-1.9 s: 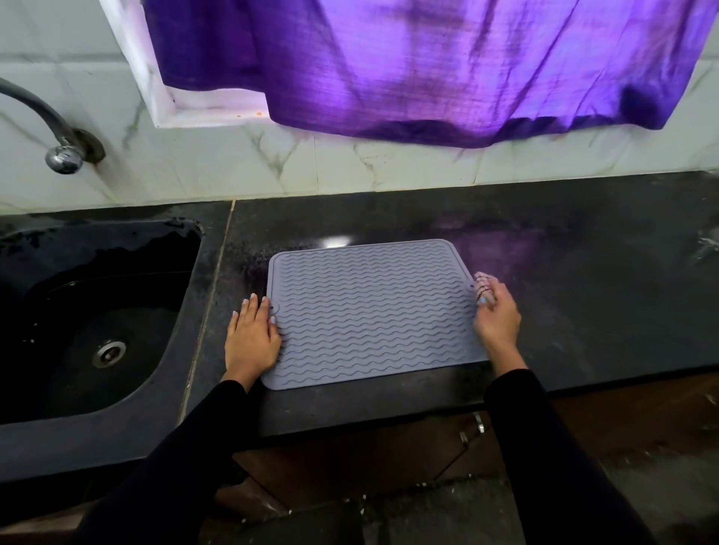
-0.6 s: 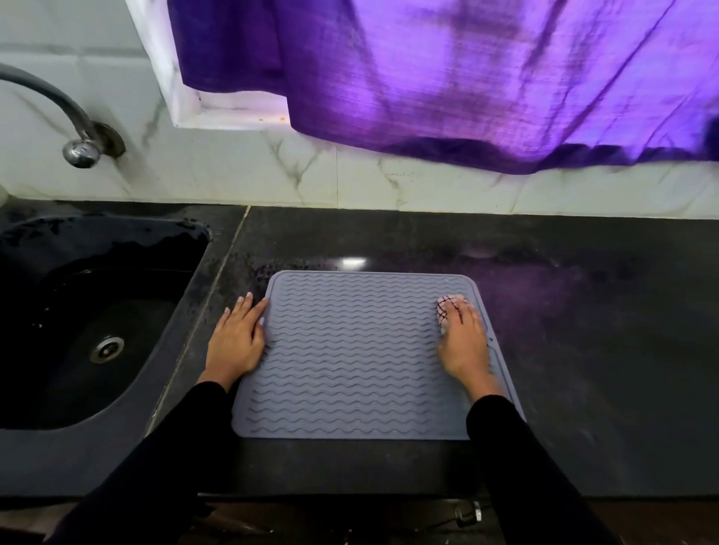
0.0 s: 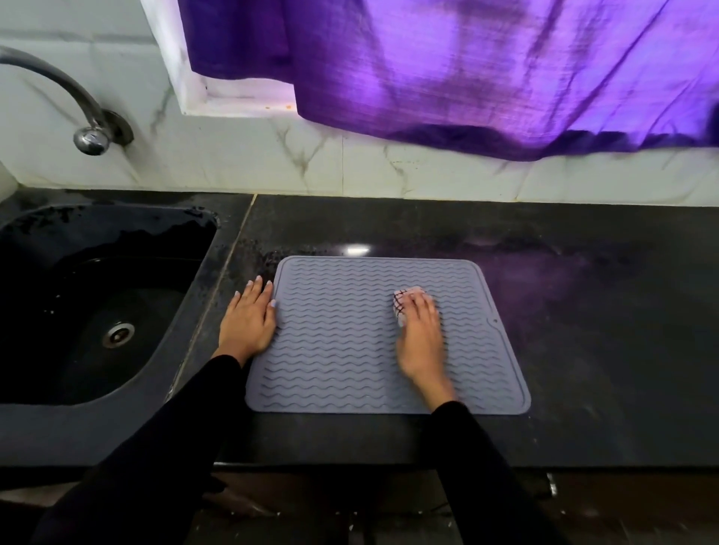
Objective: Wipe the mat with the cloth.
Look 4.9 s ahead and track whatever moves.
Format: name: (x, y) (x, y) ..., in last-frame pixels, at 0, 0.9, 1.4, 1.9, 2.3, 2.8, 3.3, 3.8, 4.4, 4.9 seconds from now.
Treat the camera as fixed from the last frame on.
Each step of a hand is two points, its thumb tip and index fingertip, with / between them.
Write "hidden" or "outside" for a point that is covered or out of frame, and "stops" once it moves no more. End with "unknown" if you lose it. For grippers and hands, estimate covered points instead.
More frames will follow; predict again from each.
checkered cloth: (408, 303) (332, 317) (337, 319) (311, 325) (345, 317) (384, 326) (440, 311) (403, 326) (450, 318) (456, 314)
left hand: (273, 302)/(266, 283) (273, 306)/(265, 286) (272, 306)/(265, 286) (271, 312)/(265, 290) (271, 314)/(265, 291) stops
right hand: (411, 328)/(413, 287) (338, 347)/(334, 301) (329, 318)/(331, 297) (308, 342)/(318, 307) (337, 298)/(332, 310) (377, 347)/(391, 310) (438, 316)/(443, 297) (398, 347)/(407, 309) (437, 342)/(450, 306) (454, 302)/(443, 307)

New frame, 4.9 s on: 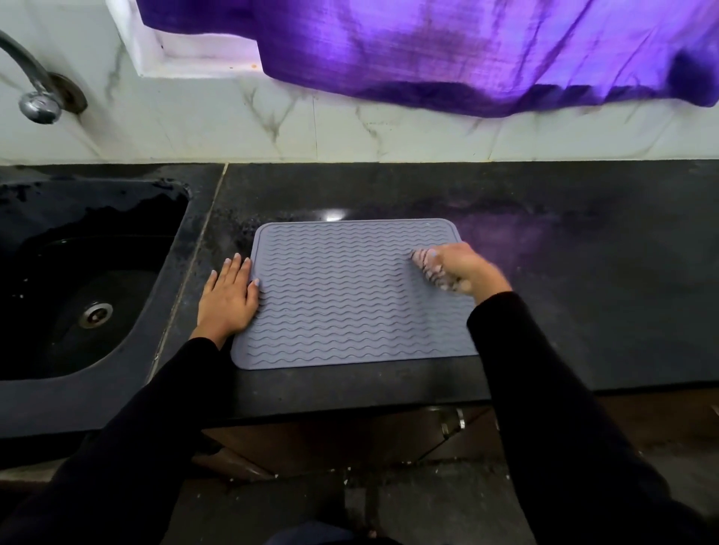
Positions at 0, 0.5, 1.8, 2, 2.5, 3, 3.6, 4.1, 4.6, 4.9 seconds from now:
checkered cloth: (433, 267) (437, 247) (402, 228) (378, 211) (347, 233) (317, 236) (321, 233) (276, 241) (290, 226) (267, 253)
left hand: (254, 282)/(244, 261) (255, 279)/(244, 259) (254, 260)/(246, 243) (254, 260)/(247, 242) (253, 260)/(247, 241) (249, 258)/(246, 241) (249, 260)/(247, 240) (243, 263)/(246, 243) (243, 259)/(247, 242) (241, 265)/(245, 247)
right hand: (430, 257)/(419, 262) (421, 267)/(440, 237) (399, 220)/(390, 215) (380, 204)/(375, 196) (343, 245)/(344, 225) (313, 251)/(317, 224) (315, 227)/(304, 221) (273, 265)/(275, 227) (285, 222)/(284, 210) (259, 271)/(267, 243)

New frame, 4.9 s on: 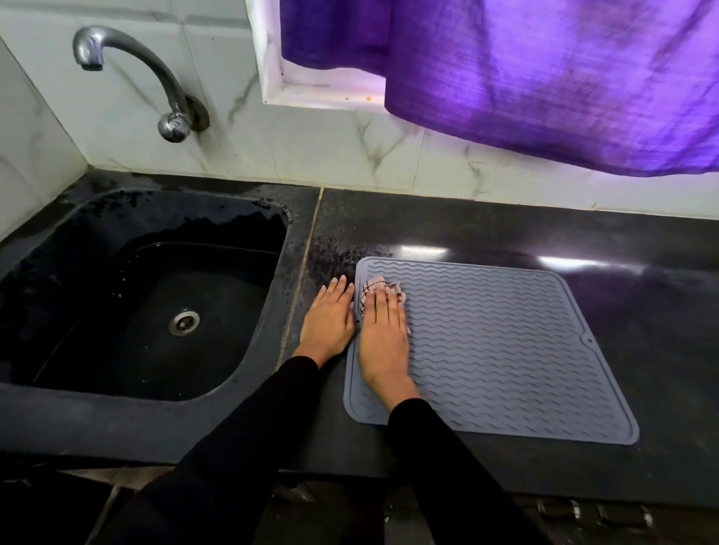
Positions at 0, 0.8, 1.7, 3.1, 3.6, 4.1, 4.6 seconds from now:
checkered cloth: (381, 296) (380, 333) (367, 356) (488, 344) (444, 340) (499, 339) (469, 353)
left hand: (350, 303)/(349, 281) (352, 337)/(347, 307) (340, 333)/(346, 309) (352, 339)/(346, 310) (352, 339)/(346, 310) (350, 337)/(345, 311) (354, 332)/(345, 306)
right hand: (374, 315)/(379, 284) (373, 353)/(379, 315) (356, 398)/(362, 349) (495, 335)/(484, 318) (438, 363)/(446, 326) (499, 352)/(491, 324) (474, 378)/(471, 338)

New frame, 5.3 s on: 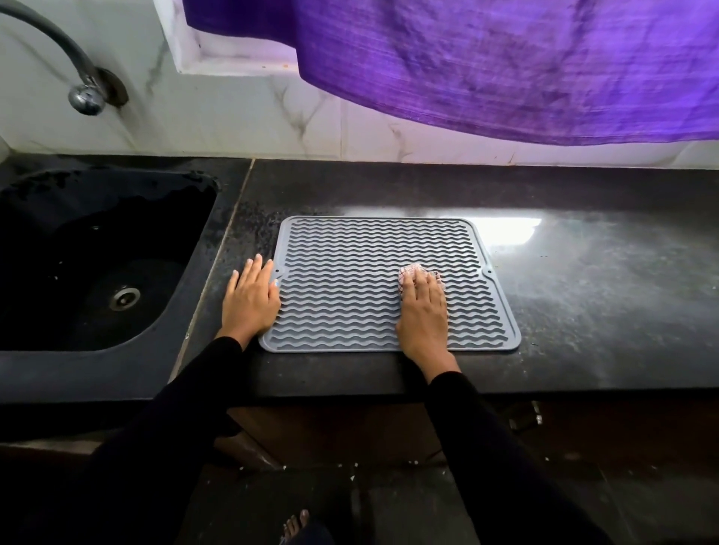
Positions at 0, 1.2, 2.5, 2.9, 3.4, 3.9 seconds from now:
checkered cloth: (417, 279) (428, 279) (469, 272) (466, 271) (504, 268) (480, 292)
right hand: (401, 313)/(415, 265) (426, 286)/(422, 266) (467, 286)/(469, 258) (464, 291)/(467, 266) (501, 277)/(505, 257) (468, 322)/(478, 285)

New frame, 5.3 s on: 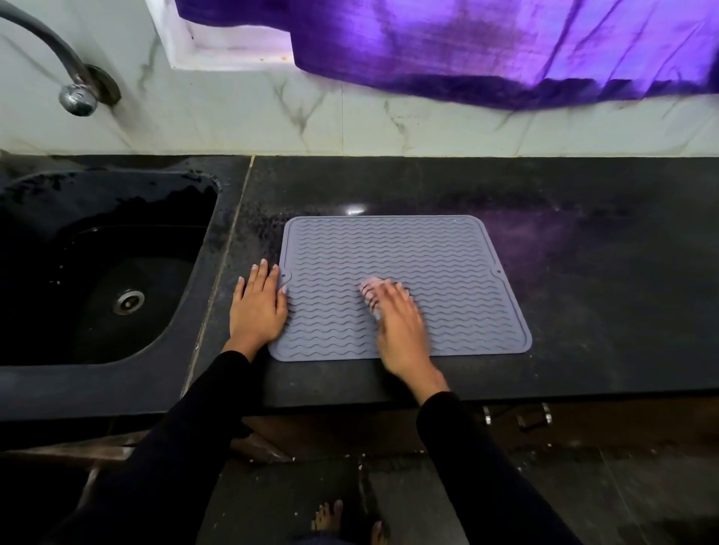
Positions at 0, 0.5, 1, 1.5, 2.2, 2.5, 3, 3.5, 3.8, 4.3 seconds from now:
checkered cloth: (375, 293) (376, 290) (322, 307) (344, 293) (291, 307) (305, 260) (295, 278) (327, 230) (314, 253) (352, 239)
left hand: (282, 287)/(273, 266) (283, 288)/(273, 267) (283, 288)/(273, 266) (275, 288)/(272, 266) (263, 291)/(270, 268) (274, 291)/(270, 269) (275, 291)/(272, 268) (280, 274)/(275, 251) (286, 263)/(280, 241) (285, 264)/(281, 243)
right hand: (386, 316)/(383, 275) (381, 313)/(371, 279) (329, 336)/(321, 301) (343, 284)/(333, 272) (295, 319)/(283, 290) (312, 280)/(309, 245) (299, 292)/(286, 264) (329, 243)/(321, 212) (315, 271)/(313, 241) (351, 228)/(350, 214)

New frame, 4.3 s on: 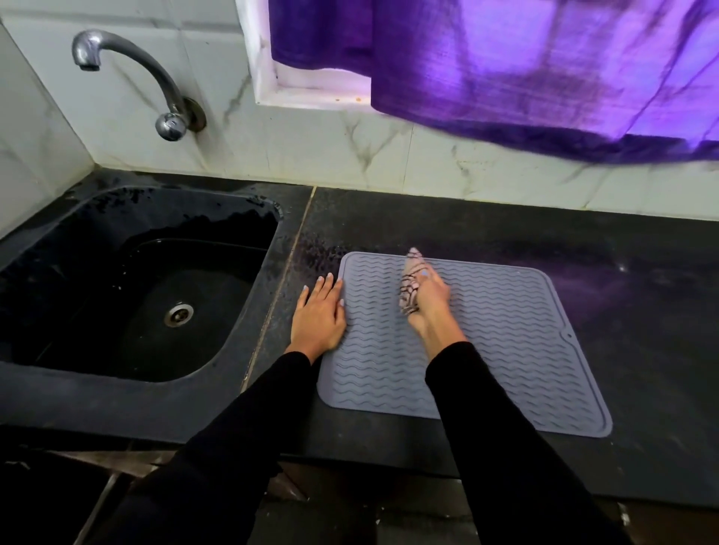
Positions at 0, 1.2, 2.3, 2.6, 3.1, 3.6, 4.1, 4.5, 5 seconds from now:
checkered cloth: (411, 282) (461, 292) (492, 298) (490, 300) (507, 309) (540, 310) (520, 321) (555, 329) (558, 354)
right hand: (413, 271)/(412, 256) (451, 311)/(457, 277) (482, 317)/(487, 282) (487, 296)/(482, 280) (498, 332)/(511, 296) (540, 300)/(531, 284) (517, 337)/(523, 308) (551, 315)/(549, 301) (547, 375)/(564, 342)

